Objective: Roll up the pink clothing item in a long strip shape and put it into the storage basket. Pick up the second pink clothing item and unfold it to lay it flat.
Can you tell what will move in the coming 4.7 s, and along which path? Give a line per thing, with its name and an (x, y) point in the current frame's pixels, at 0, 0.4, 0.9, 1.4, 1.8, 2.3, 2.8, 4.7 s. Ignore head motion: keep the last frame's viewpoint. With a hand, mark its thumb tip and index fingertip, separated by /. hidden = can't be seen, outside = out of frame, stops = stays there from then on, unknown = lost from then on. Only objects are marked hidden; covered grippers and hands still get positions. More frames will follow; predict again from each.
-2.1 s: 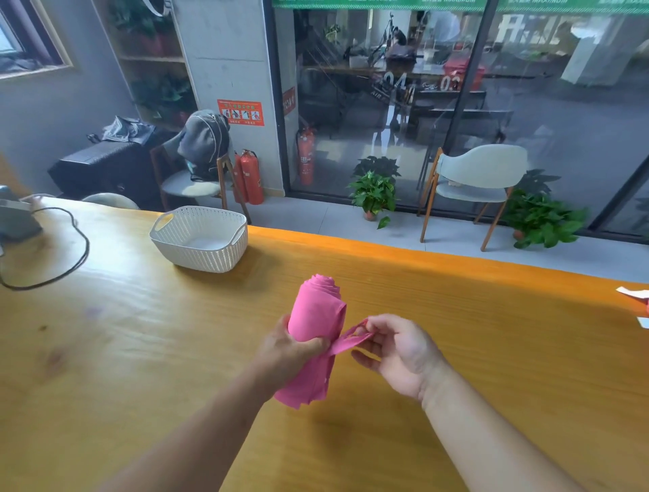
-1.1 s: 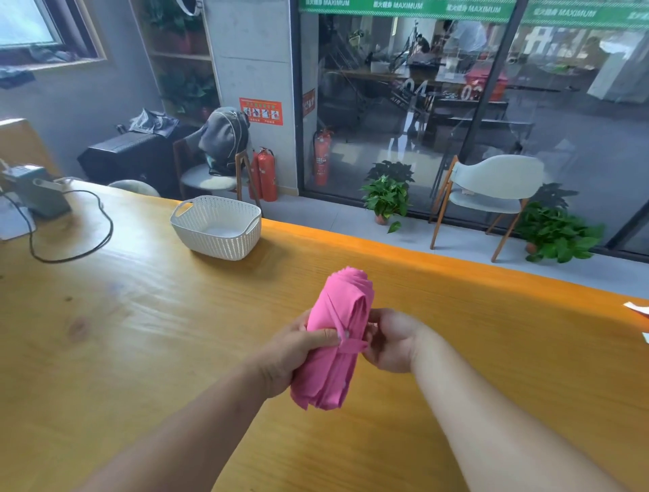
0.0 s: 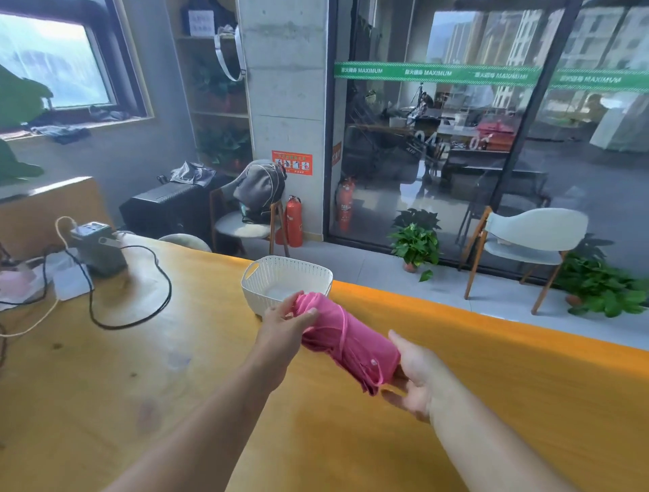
rolled pink garment: (348, 342) (296, 273) (300, 275) (298, 282) (298, 287) (292, 285) (286, 283) (286, 283)
left hand: (321, 312)/(313, 293) (257, 249)/(260, 250) (267, 252)/(264, 250) (263, 271)/(271, 270) (265, 274)/(271, 272) (270, 259)/(272, 267) (330, 290)/(319, 312) outside
right hand: (384, 333)/(372, 351) (317, 260)/(321, 269) (314, 262)/(318, 271) (302, 288)/(323, 280) (303, 296)/(322, 282) (302, 280)/(309, 279) (349, 304)/(349, 329) outside

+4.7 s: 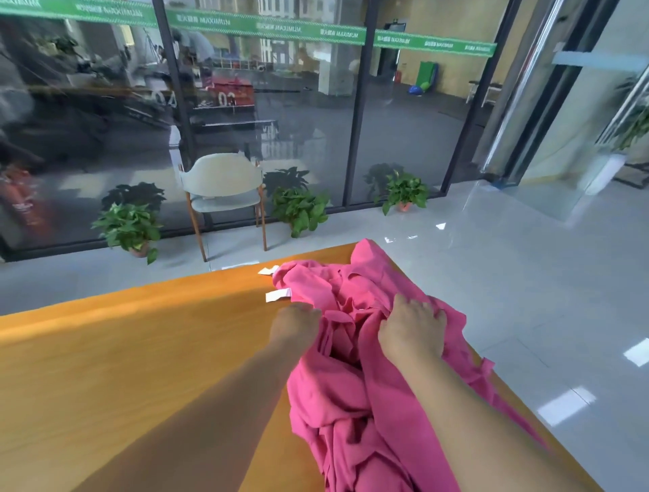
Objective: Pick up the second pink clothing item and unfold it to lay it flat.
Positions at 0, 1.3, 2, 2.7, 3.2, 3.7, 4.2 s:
pink buttoned garment with white tag: (350, 391) (204, 347) outside outside outside outside outside
crumpled pink buttoned garment: (431, 340) (431, 340) (431, 340) (431, 340) (431, 340) (246, 403) (255, 387)
left hand: (315, 310)/(312, 307) (84, 231)/(145, 246) outside outside outside outside outside
right hand: (390, 316)/(397, 300) (133, 251)/(150, 233) outside outside outside (95, 397)/(126, 385) (142, 348)/(162, 334)

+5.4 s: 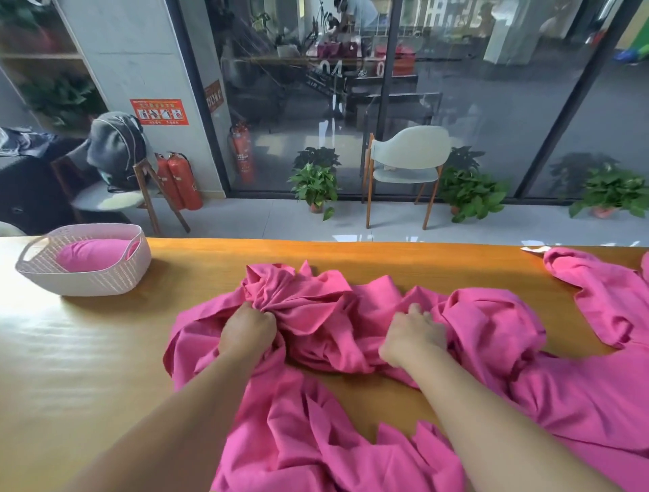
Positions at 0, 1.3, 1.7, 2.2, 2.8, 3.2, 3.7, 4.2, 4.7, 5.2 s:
pink buttoned garment with white tag: (289, 370) (332, 392) (354, 390) (356, 399) (305, 383) (294, 386) (298, 357) (285, 338) (269, 347) (272, 364)
crumpled pink buttoned garment: (548, 375) (596, 380) (626, 383) (582, 349) stops
left hand: (260, 317)/(257, 316) (354, 344)/(332, 314) (373, 341)/(356, 317) (365, 336)/(351, 328) (193, 363)/(176, 345) (213, 306)/(213, 300) (196, 312)/(177, 283) (166, 312)/(174, 315) (135, 329)/(131, 319) (226, 326)/(242, 304)
right hand: (388, 343)/(401, 318) (426, 335)/(421, 295) (500, 359)/(503, 319) (357, 323)/(362, 340) (407, 327)/(410, 320) (317, 342)/(314, 336) (348, 328)/(352, 317) (248, 274)/(251, 288) (270, 342)/(278, 329) (334, 330)/(334, 317)

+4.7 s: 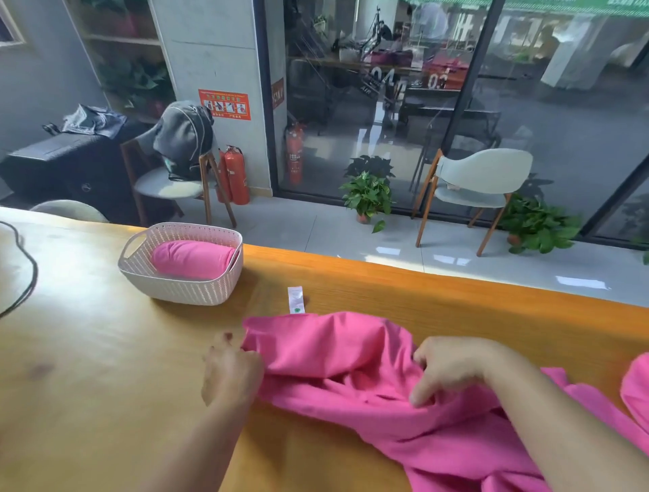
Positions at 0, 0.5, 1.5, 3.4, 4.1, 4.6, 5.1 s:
pink buttoned garment with white tag: (411, 411) (390, 421) (437, 405) (376, 436) (368, 454) (356, 460) outside
left hand: (242, 356)/(233, 341) (334, 363)/(349, 339) (381, 303)/(384, 298) (393, 314)/(395, 296) (342, 323)/(336, 349) (320, 444)/(317, 384) outside
right hand: (417, 408)/(427, 393) (474, 395)/(459, 372) (525, 336)/(527, 361) (325, 389)/(324, 396) outside outside/(441, 450) (563, 489)/(550, 475)

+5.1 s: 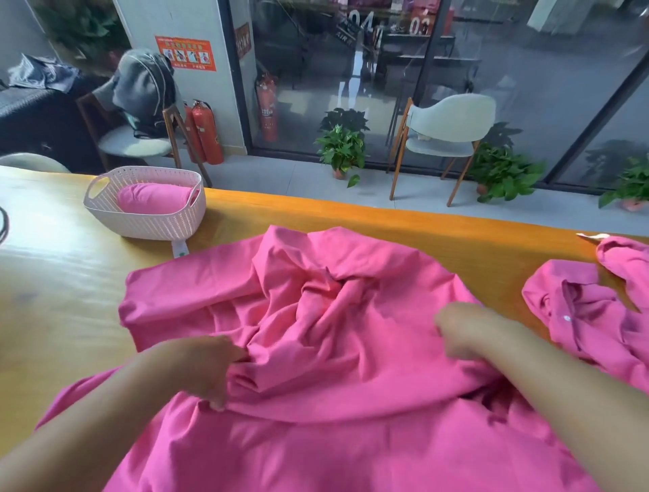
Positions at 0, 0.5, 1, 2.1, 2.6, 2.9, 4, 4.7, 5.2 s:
pink buttoned garment with white tag: (330, 370) (318, 346) (352, 303) (340, 289) (350, 291) (354, 314) (394, 304) (406, 301) (402, 275)
left hand: (232, 398)/(249, 364) (303, 319)/(275, 341) (325, 269)/(304, 244) (364, 245)/(355, 233) (447, 276)/(434, 257) (392, 297)/(400, 291) (338, 205)/(355, 200) (366, 184)/(374, 168) (335, 282)/(306, 264)
right hand: (453, 347)/(450, 343) (387, 377)/(401, 382) (427, 267)/(454, 258) (385, 298)/(376, 303) (402, 309)/(399, 289) (444, 312)/(454, 301) (476, 293)/(490, 312) (549, 237)/(549, 238) (572, 160)/(592, 140)

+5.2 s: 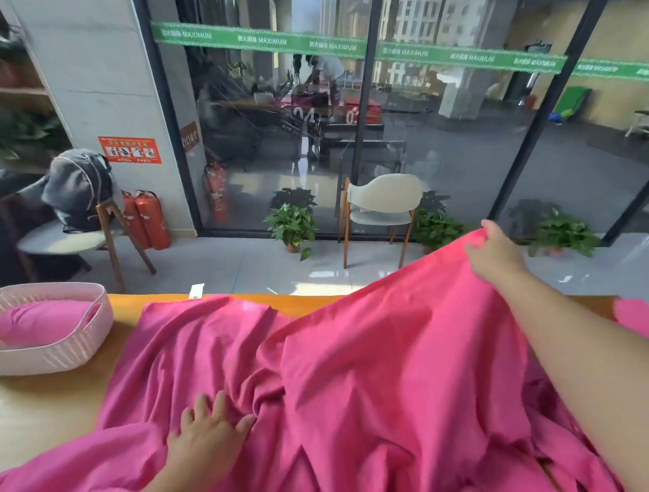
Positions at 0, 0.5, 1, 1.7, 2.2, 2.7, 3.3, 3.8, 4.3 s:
pink buttoned garment with white tag: (330, 385) (307, 402) (294, 398) (304, 401) (290, 433) (276, 438) (278, 455) (249, 441) (242, 459)
left hand: (254, 406)/(223, 383) (217, 373)/(198, 352) (173, 370)/(156, 345) (219, 459)/(209, 424) (182, 400)/(195, 361) (159, 439)/(173, 384) (158, 431)/(149, 389) (298, 412)/(295, 378) (205, 406)/(218, 388)
right hand: (470, 247)/(483, 226) (327, 375)/(345, 353) (392, 362)/(423, 352) (363, 393)/(398, 381) (364, 469)/(402, 444) (394, 420)/(411, 402) (463, 432)/(503, 419) unknown

